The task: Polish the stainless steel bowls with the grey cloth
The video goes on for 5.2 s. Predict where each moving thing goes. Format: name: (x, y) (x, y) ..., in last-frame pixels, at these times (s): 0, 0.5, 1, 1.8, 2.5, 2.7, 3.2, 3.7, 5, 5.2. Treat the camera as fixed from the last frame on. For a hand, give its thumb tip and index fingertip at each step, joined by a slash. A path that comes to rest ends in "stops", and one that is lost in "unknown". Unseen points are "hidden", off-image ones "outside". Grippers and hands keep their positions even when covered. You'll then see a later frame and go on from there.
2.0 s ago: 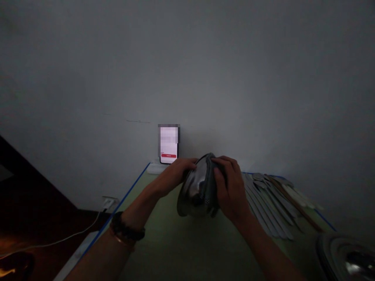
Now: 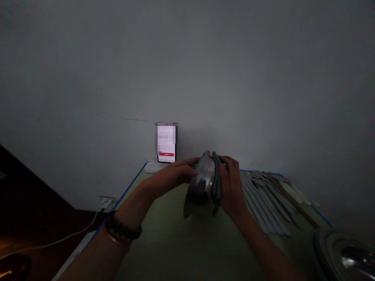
small stainless steel bowl: (201, 184) (196, 180) (192, 181) (198, 185) (198, 182) (196, 180) (193, 185) (193, 182) (198, 182) (195, 184)
grey cloth: (217, 181) (204, 176) (203, 177) (212, 175) (213, 176) (210, 173) (213, 177) (205, 178) (210, 178) (207, 179)
left hand: (201, 173)/(209, 167) (201, 157)/(205, 165) (195, 156)/(195, 168) (197, 169)/(202, 170) (196, 181)/(206, 175) (199, 164)/(201, 174) (195, 170)/(201, 164) (198, 156)/(200, 170) (196, 153)/(198, 168) (195, 154)/(198, 170)
right hand: (222, 166)/(216, 158) (208, 173)/(202, 156) (208, 173)/(204, 155) (223, 162)/(212, 154) (214, 167)/(210, 155) (212, 174)/(203, 159) (214, 170)/(211, 159) (212, 172)/(206, 155) (215, 167)/(208, 156) (209, 173)/(204, 159)

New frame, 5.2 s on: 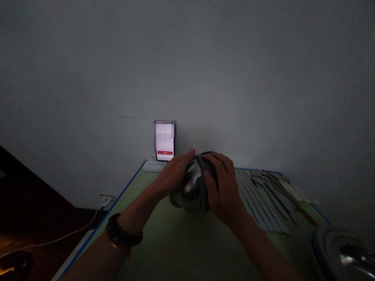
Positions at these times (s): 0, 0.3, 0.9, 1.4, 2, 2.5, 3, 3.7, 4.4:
small stainless steel bowl: (193, 183) (195, 188) (202, 180) (204, 168) (200, 154) (209, 173) (202, 154) (203, 160) (208, 168)
grey cloth: (206, 178) (213, 179) (215, 171) (211, 165) (221, 164) (228, 163) (205, 161) (231, 153) (229, 155)
left hand: (194, 153)/(197, 168) (194, 164)/(204, 167) (198, 157)/(207, 157) (195, 151)/(208, 151) (173, 147)/(182, 139) (201, 153)/(205, 163) (176, 148)/(185, 146) (177, 146)/(186, 143) (189, 147)/(194, 154)
right hand: (208, 172)/(202, 158) (217, 167)/(210, 158) (215, 164)/(210, 149) (200, 173)/(204, 148) (221, 169)/(232, 146) (233, 153)/(225, 142) (188, 188)/(180, 166) (233, 154)/(236, 135) (228, 157)/(233, 139)

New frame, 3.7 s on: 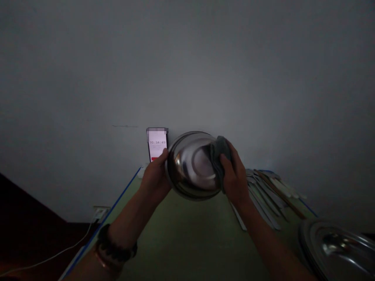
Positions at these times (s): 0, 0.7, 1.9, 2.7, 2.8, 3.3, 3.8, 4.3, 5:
small stainless steel bowl: (195, 165) (198, 173) (203, 161) (189, 157) (192, 160) (198, 159) (195, 159) (205, 170) (201, 163)
grey cloth: (219, 158) (217, 160) (199, 167) (209, 166) (215, 166) (200, 167) (216, 161) (212, 155) (236, 156)
left hand: (169, 153)/(177, 150) (180, 154)/(185, 160) (178, 153)/(185, 164) (163, 155)/(172, 146) (166, 155)/(175, 147) (170, 157)/(183, 152) (168, 152)/(182, 144) (189, 164)/(193, 174) (170, 148)/(179, 159)
right hand: (221, 158)/(223, 140) (216, 161)/(220, 144) (191, 183)/(202, 156) (200, 176)/(217, 152) (214, 168)/(228, 147) (188, 182)/(196, 155) (213, 168)/(218, 145) (213, 163)/(210, 141) (237, 153)/(233, 132)

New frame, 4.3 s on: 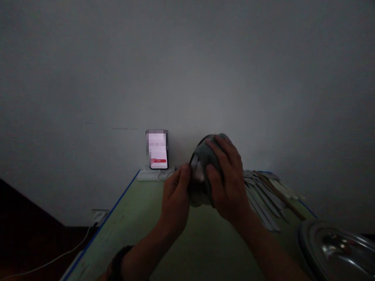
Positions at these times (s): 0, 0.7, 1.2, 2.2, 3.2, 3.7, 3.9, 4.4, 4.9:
small stainless steel bowl: (204, 173) (200, 166) (191, 156) (196, 165) (201, 175) (188, 158) (193, 157) (196, 185) (191, 161)
grey cloth: (212, 157) (235, 158) (212, 166) (221, 161) (203, 171) (210, 178) (213, 174) (209, 169) (206, 172)
left hand: (188, 166)/(193, 176) (170, 151)/(178, 162) (162, 150)/(174, 146) (174, 151)/(183, 158) (190, 161)/(192, 174) (157, 148)/(169, 150) (162, 153)/(176, 152) (193, 163)/(197, 176) (168, 154)/(182, 150)
right hand: (212, 166)/(209, 144) (236, 155)/(232, 134) (205, 175)/(217, 147) (222, 161)/(229, 146) (197, 183)/(197, 155) (213, 176)/(217, 162) (212, 173)/(221, 159) (209, 173)/(211, 152) (197, 190)/(209, 167)

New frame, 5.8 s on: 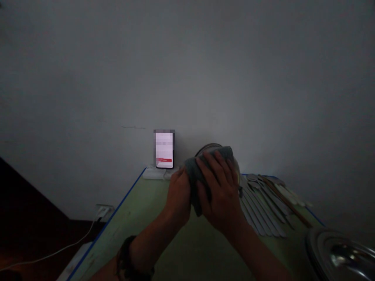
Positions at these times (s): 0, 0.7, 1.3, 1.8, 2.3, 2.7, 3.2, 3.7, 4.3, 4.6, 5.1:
small stainless steel bowl: (214, 168) (200, 162) (221, 176) (200, 168) (202, 164) (219, 175) (196, 155) (211, 177) (189, 151) (192, 155) (199, 170)
grey cloth: (205, 172) (221, 172) (258, 151) (237, 151) (243, 150) (222, 155) (199, 170) (218, 151) (210, 182) (210, 207) (211, 221)
left hand: (194, 164)/(199, 168) (177, 151)/(186, 151) (206, 194)/(203, 203) (180, 154)/(178, 144) (186, 159)/(186, 158) (200, 168)/(196, 153) (176, 145)/(180, 139) (191, 156)/(196, 155) (176, 140)/(175, 133) (176, 145)/(175, 135) (182, 168)/(186, 162)
right hand: (200, 184)/(197, 160) (227, 170)/(230, 154) (249, 149)/(224, 154) (227, 160)/(220, 160) (237, 153)/(233, 157) (217, 162)/(218, 152) (194, 187)/(185, 175) (208, 168)/(205, 152) (204, 205)/(195, 187) (208, 224)/(204, 204) (232, 174)/(221, 171)

